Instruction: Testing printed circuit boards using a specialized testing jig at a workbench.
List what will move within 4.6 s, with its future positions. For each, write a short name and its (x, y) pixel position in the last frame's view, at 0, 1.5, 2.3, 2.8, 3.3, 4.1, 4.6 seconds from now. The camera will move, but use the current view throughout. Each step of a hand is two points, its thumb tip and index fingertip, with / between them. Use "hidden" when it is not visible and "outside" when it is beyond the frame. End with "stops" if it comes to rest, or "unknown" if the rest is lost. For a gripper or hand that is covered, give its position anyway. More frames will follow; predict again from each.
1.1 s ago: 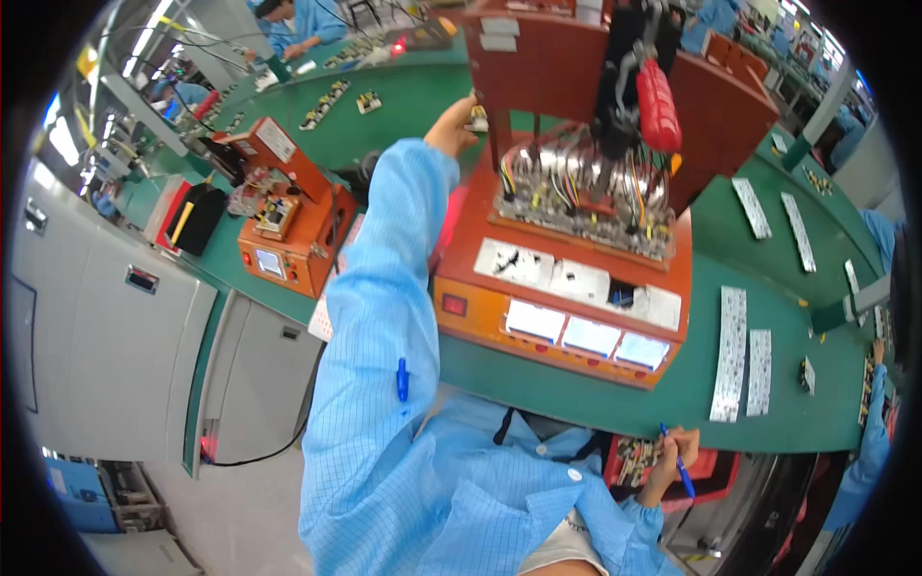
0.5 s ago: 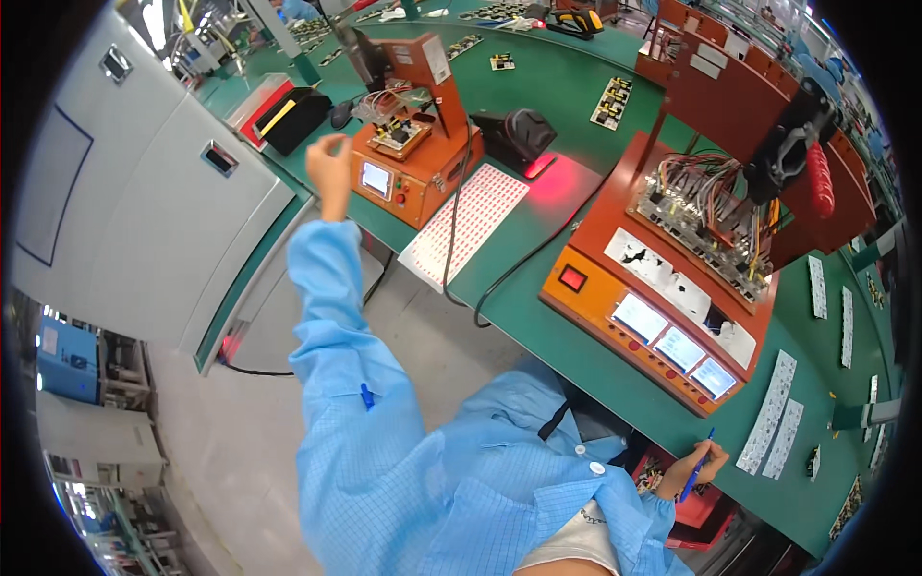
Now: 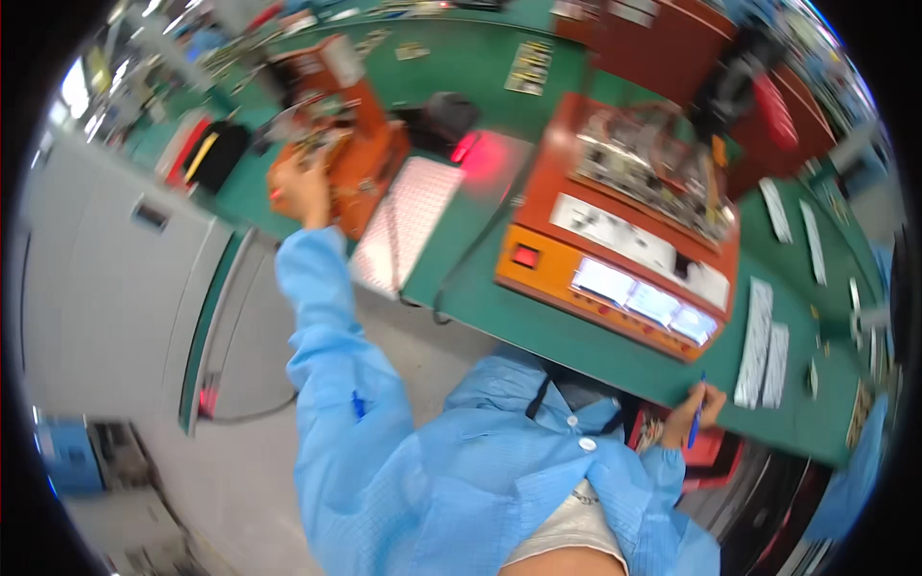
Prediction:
blue marker pen: (696, 415) (697, 483) (651, 410) (671, 426) (679, 431) (677, 432) (680, 456)
white circuit board with yellow components: hidden (671, 457) (633, 357) (654, 386) (661, 432) (660, 430) (664, 393)
circuit board with yellow and black components: (320, 147) (460, 226) stops
left hand: (322, 151)/(305, 147) (588, 402)/(605, 387) (604, 401)/(633, 390) (607, 423)/(623, 391) (634, 461)/(612, 419) (658, 458)/(604, 407) (632, 451)/(602, 321)
right hand: (703, 385)/(700, 390) (685, 475)/(676, 439) (612, 392)/(663, 373) (647, 414)/(665, 349) (713, 439)/(696, 383) (703, 411)/(654, 377) (643, 431)/(646, 330)

